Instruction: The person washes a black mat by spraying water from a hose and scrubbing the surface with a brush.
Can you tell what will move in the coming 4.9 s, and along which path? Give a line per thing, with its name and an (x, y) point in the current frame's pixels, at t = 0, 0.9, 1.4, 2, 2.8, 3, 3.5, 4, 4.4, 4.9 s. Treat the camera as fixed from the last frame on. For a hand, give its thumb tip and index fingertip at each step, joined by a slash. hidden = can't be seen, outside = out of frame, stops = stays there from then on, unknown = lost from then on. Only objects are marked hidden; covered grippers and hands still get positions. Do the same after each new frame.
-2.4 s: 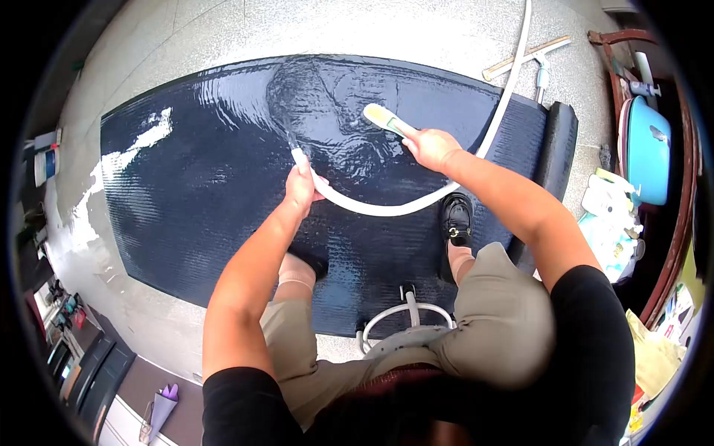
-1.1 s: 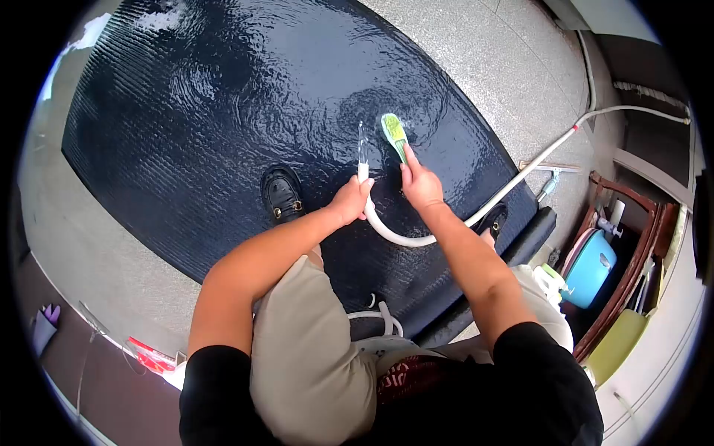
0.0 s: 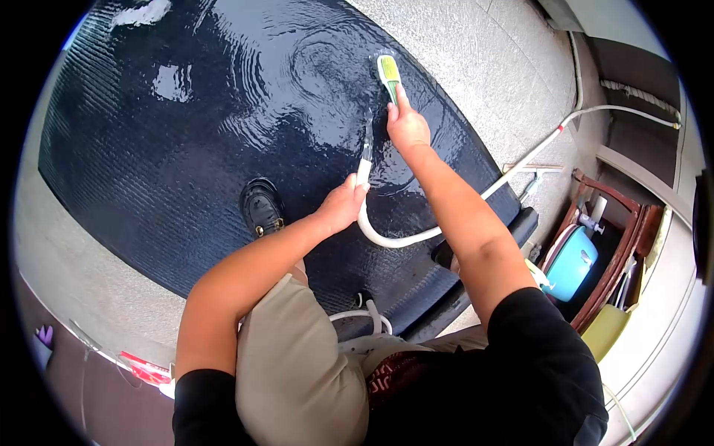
white water hose: (413, 239) (415, 228) (416, 237) (413, 232) (392, 239) (388, 239) (372, 241) (378, 243) (421, 230) (407, 219)
green and white scrub brush: (392, 81) (424, 147) (430, 151) (419, 130) (343, 149) (307, 117) (306, 147) (304, 137) (334, 177) (318, 188)
left hand: (366, 186)/(361, 188) (344, 179)/(347, 175) (372, 191)/(366, 189) (335, 195)/(337, 198) (324, 198)/(324, 200) (320, 194)/(323, 201) (304, 202)/(306, 209) (312, 203)/(310, 204) (307, 201)/(309, 203) (284, 192)/(289, 198)
right hand: (391, 106)/(399, 87) (429, 174)/(432, 151) (426, 179)/(437, 158) (418, 159)/(427, 134) (357, 181)/(348, 158) (317, 149)/(312, 125) (318, 178)/(310, 154) (316, 169)/(309, 145) (346, 210)/(338, 185) (335, 217)/(320, 197)

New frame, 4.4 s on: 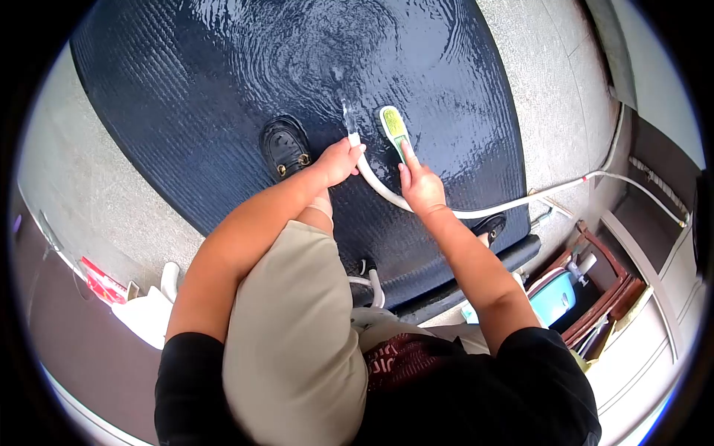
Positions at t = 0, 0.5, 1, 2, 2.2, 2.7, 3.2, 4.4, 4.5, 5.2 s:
white water hose: (464, 214) (457, 199) (465, 187) (408, 185) (414, 183) (427, 177) (431, 180) (433, 149) (440, 151) (451, 167)
green and white scrub brush: (397, 134) (378, 137) (344, 91) (351, 26) (359, 40) (372, 13) hidden (411, 75) stops
white-framed rolling stool: (369, 301) (369, 301) (369, 301) (369, 301) (369, 301) (369, 301) (369, 301) (374, 308) (383, 284) (380, 293)
left hand: (364, 145)/(360, 149) (345, 127)/(342, 136) (334, 120)/(340, 130) (351, 131)/(349, 129) (351, 126)/(355, 128) (367, 108)/(367, 112) (355, 117)/(357, 120) (343, 107)/(341, 113) stops
right hand: (401, 168)/(404, 141) (387, 171)/(382, 146) (358, 130)/(352, 101) (356, 53)/(359, 31) (369, 76)/(370, 48) (379, 36)/(379, 16) (413, 98)/(415, 74) (365, 270)/(374, 269) (367, 240)/(376, 240) (378, 262)/(387, 258)

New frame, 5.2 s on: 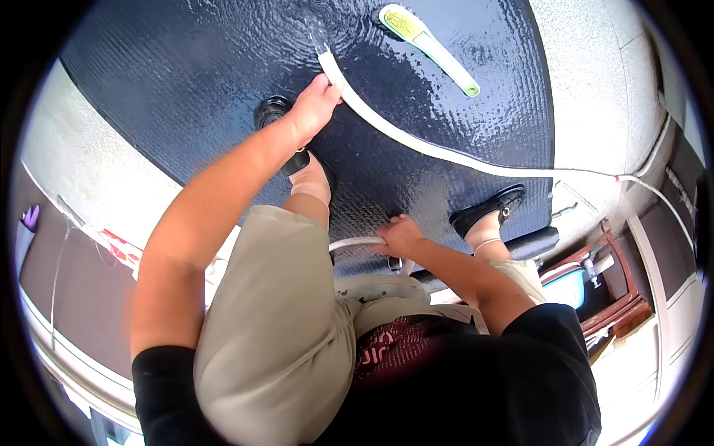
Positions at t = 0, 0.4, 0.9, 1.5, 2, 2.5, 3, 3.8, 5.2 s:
white water hose: (464, 161) (446, 165) (490, 203) (516, 188) (466, 167) (471, 151) (468, 156) (472, 181) (480, 187)
green and white scrub brush: (430, 47) (426, 40) (432, 124) (435, 63) (441, 31) outside outside (460, 25) outside
white-framed rolling stool: (377, 277) (392, 272) stops
left hand: (343, 85)/(345, 85) (346, 86)/(349, 84) (389, 108)/(381, 96) (383, 66)/(374, 56) (384, 67)/(375, 60) (379, 44)/(370, 39) (382, 57)/(372, 52) (386, 101)/(378, 87) (400, 106)/(394, 93)
right hand: (381, 243)/(391, 239) (441, 91)/(465, 64) (434, 165)/(441, 140) (440, 100)/(443, 68) (447, 69)/(450, 37) (440, 28)/outside (430, 17)/outside (467, 67)/(470, 37) (494, 34)/(502, 11)

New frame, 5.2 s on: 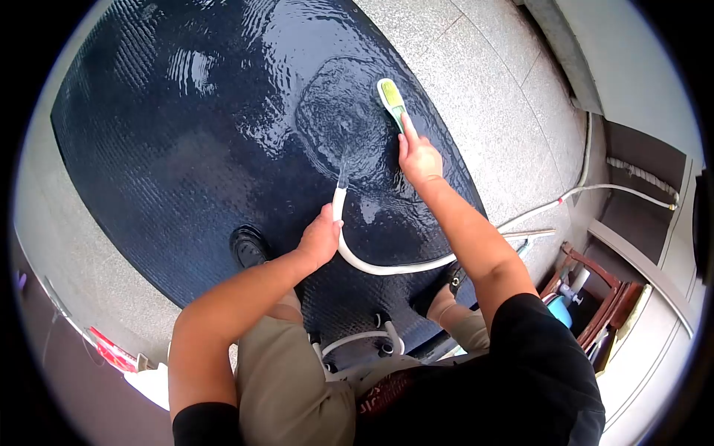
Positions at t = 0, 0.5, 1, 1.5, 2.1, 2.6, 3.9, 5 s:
white water hose: (417, 268) (416, 265) (410, 255) (401, 257) (405, 262) (410, 258) (387, 274) (318, 259)
green and white scrub brush: (395, 106) (418, 154) (332, 74) (303, 51) (312, 54) (334, 46) (379, 209) (248, 196)
left hand: (340, 222)/(334, 211) (333, 220)/(325, 211) (318, 198)/(310, 194) (315, 209)/(307, 207) (328, 204)/(320, 200) (328, 203)/(320, 197) (313, 240)/(314, 241) (266, 236)/(274, 241)
right hand: (401, 139)/(404, 116) (422, 186)/(424, 161) (343, 105)/(342, 83) (312, 80)/(313, 59) (316, 64)/(321, 44) (351, 88)/(351, 68) (391, 237)/(385, 215) (272, 226)/(259, 206)

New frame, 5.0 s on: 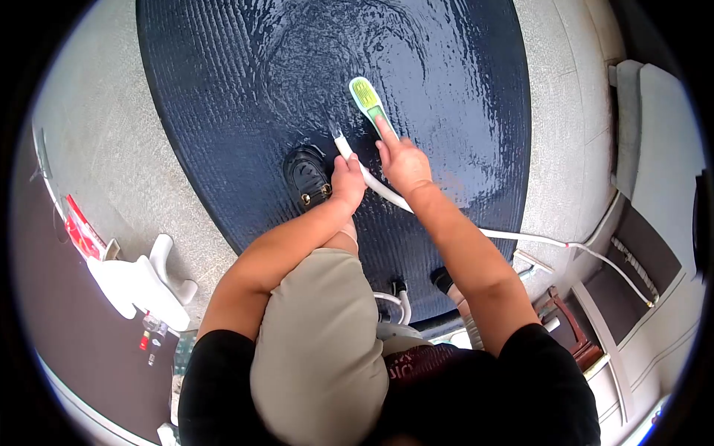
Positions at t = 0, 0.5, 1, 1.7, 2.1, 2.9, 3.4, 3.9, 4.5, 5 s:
white water hose: (395, 198) (379, 185) (398, 199) (384, 187) (404, 204) (423, 211) (432, 194) stops
green and white scrub brush: (371, 106) (317, 68) (321, 65) (265, 70) (318, 30) (346, 21) (370, 7) (369, 6) outside outside
left hand: (353, 154)/(355, 163) (350, 151)/(355, 158) (346, 150)/(350, 158) (347, 149)/(349, 154) (346, 148)/(349, 154) (355, 140)/(361, 141) (364, 112)/(365, 120) (366, 115)/(363, 120) (364, 116)/(363, 122) (361, 121)/(359, 129)
right hand: (380, 146)/(378, 121) (327, 100)/(325, 76) (334, 96)/(330, 72) (283, 102)/(274, 79) (328, 59)/(328, 38) (350, 48)/(353, 27) (375, 32)/(378, 15) (377, 32)/(377, 14) (373, 30)/(370, 6) (368, 18)/outside

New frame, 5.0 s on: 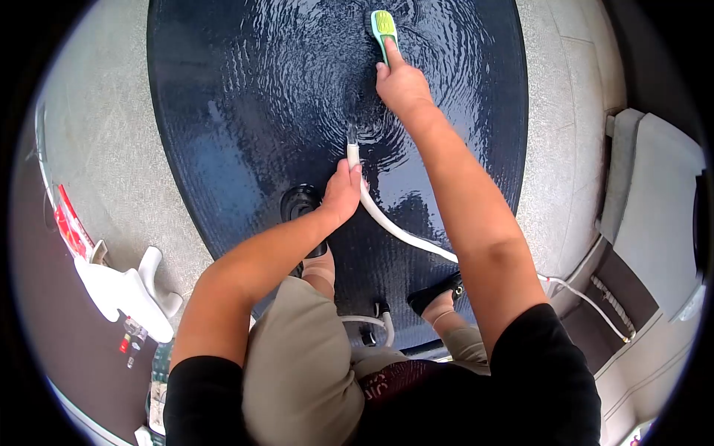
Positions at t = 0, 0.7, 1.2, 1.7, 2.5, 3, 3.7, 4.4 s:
white water hose: (424, 245) (408, 239) (431, 252) (437, 254) (444, 253) (452, 254) stops
green and white scrub brush: (386, 37) (389, 129) (399, 50) (422, 23) (441, 88) (455, 50) (460, 88) (478, 103)
left hand: (360, 169)/(357, 175) (358, 170)/(353, 175) (371, 170)/(363, 173) (375, 169)/(363, 172) (392, 165)/(378, 165) (406, 164)/(391, 163) (400, 155)/(391, 156) (399, 161)/(385, 162)
right hand: (382, 66)/(390, 43) (392, 172)/(393, 141) (400, 82)/(406, 58) (419, 51)/(426, 32) (438, 123)/(447, 98) (450, 76)/(458, 59) (453, 117)/(465, 94) (473, 134)/(484, 111)

